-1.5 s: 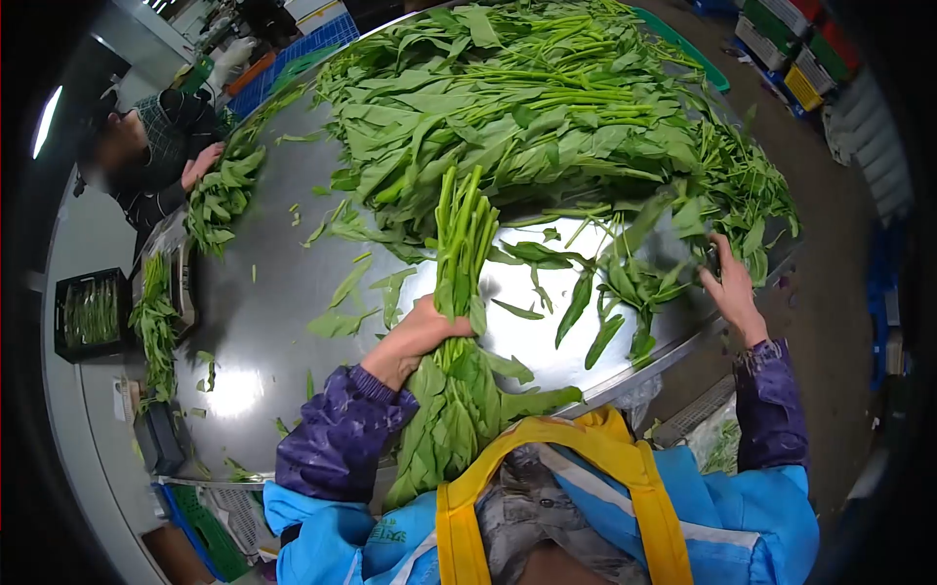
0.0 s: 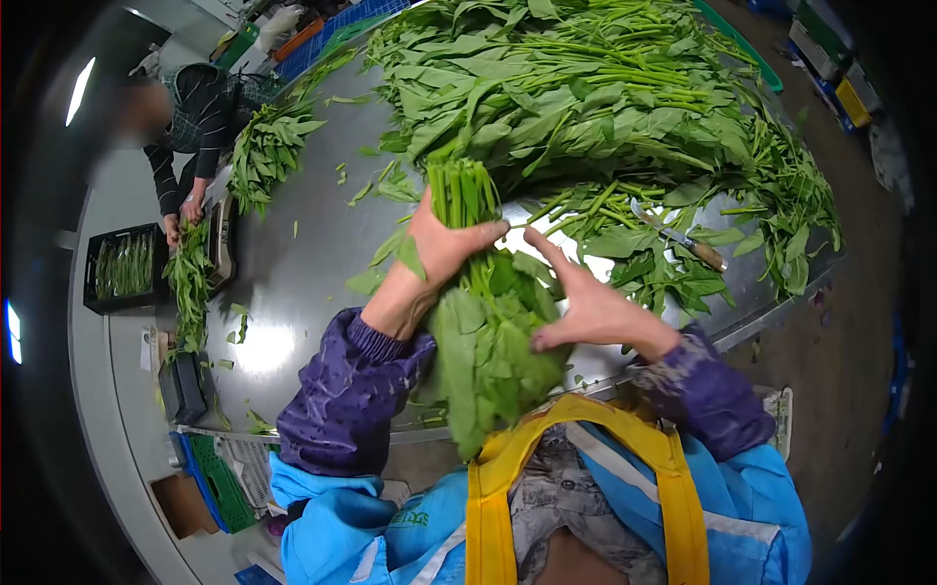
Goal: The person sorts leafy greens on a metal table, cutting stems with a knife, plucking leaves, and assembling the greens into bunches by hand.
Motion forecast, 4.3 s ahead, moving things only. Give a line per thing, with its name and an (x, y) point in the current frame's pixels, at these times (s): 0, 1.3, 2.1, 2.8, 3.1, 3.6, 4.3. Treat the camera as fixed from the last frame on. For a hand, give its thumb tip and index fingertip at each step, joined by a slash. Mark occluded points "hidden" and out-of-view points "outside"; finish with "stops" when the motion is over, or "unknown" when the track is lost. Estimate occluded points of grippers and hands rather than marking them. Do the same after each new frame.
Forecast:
bunch of leafy greens: (480, 300) (498, 284) (434, 304) (441, 313) (449, 316) (456, 326) (463, 327)
left hand: (501, 227)/(480, 194) (537, 361)/(530, 335) (393, 350)/(387, 293) (400, 354)/(403, 299) (416, 359)/(410, 301) (415, 367)/(420, 308) (419, 370)/(427, 314)
right hand: (536, 343)/(535, 228) (532, 270)/(521, 250) (522, 392)/(516, 376) (538, 292)/(538, 276) (490, 326)/(492, 313) (477, 291)/(499, 310) (481, 296)/(510, 301)

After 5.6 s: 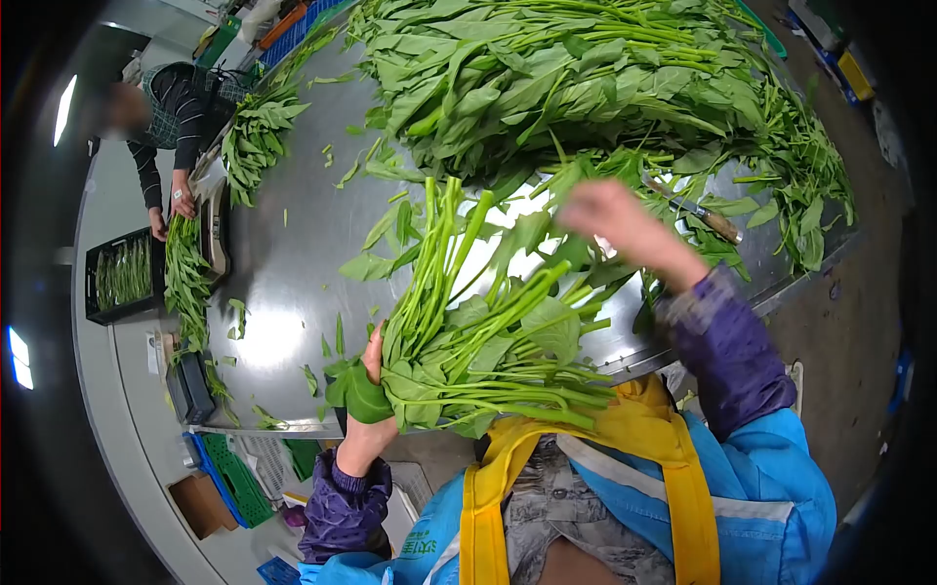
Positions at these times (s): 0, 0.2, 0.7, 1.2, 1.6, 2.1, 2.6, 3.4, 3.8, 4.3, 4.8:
bunch of leafy greens: (457, 336) (458, 339) (453, 334) (442, 326) (466, 329) (468, 330) (463, 339) (457, 345) (462, 342) (464, 356) (442, 351)
broad-leaved green sprig: hidden hidden (546, 296) (626, 181) hidden hidden hidden hidden hidden hidden hidden
left hand: (428, 393)/(380, 329) (428, 391)/(381, 329) (420, 383)/(372, 321) (421, 372)/(373, 310) (414, 377)/(399, 307) (429, 381)/(397, 312) (435, 381)/(395, 315) (439, 397)/(398, 329) (434, 392)/(399, 324) (437, 405)/(403, 343) (437, 412)/(420, 384)
right hand: (564, 222)/(568, 212) (567, 191)/(563, 183) (565, 298)/(551, 260) (677, 184)/(665, 163) (533, 290)/(540, 288) (549, 287)/(536, 263) (589, 236)/(575, 232) (594, 276)/(583, 256) (538, 277)/(539, 257) (606, 211)/(605, 221) (596, 272)/(589, 242)

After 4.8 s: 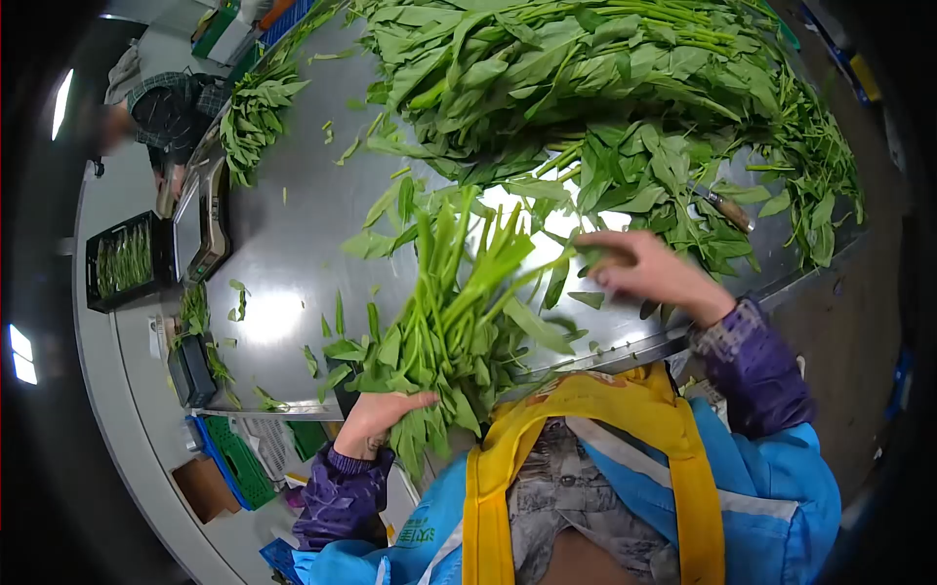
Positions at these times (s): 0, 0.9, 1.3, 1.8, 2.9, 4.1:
bunch of leafy greens: (444, 333) (444, 326) (452, 320) (435, 330) (413, 344) (437, 330)
thin leafy stalk: hidden hidden (527, 304) (625, 203) hidden hidden
left hand: (438, 397)/(421, 367) (449, 386)/(442, 389) (455, 389)/(432, 348) (432, 395)/(425, 377) (415, 412)/(412, 379) (453, 395)/(448, 366)
right hand: (606, 255)/(599, 223) (499, 298)/(524, 319) (513, 294)/(512, 295) (614, 172)/(597, 176) (573, 206)/(568, 206) (442, 355)/(456, 342)

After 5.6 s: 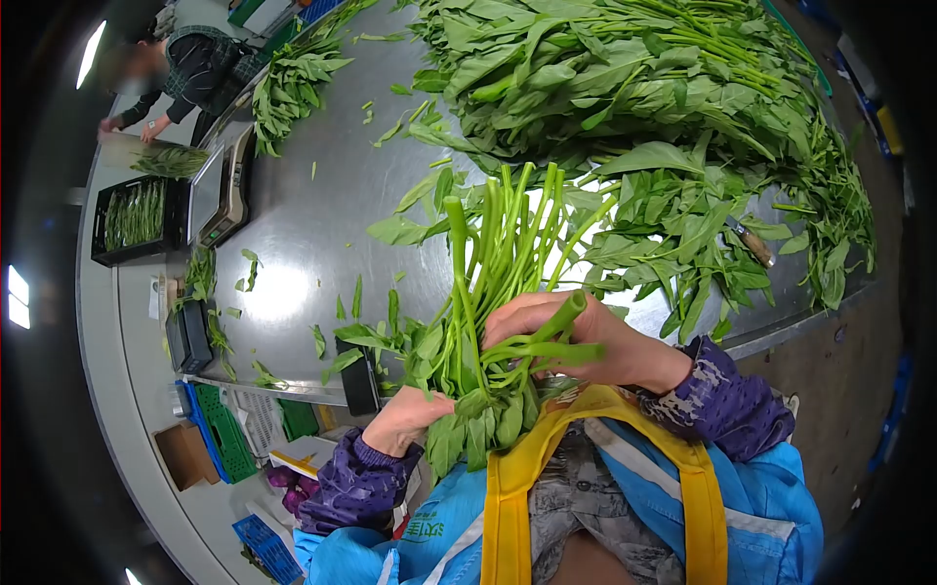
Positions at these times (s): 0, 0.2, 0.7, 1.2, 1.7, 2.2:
bunch of leafy greens: (483, 336) (487, 336) (427, 324) (416, 333) (417, 335) (444, 330)
left hand: (466, 400)/(472, 361) (473, 399)/(479, 359) (463, 342)/(471, 312) (425, 374)/(434, 346) (396, 368)/(404, 343) (452, 354)/(464, 343)
right hand: (522, 366)/(495, 342) (529, 344)/(521, 332) (611, 230)/(605, 229) (636, 162)/(629, 160) (594, 268)/(590, 271) (592, 246)/(564, 169)

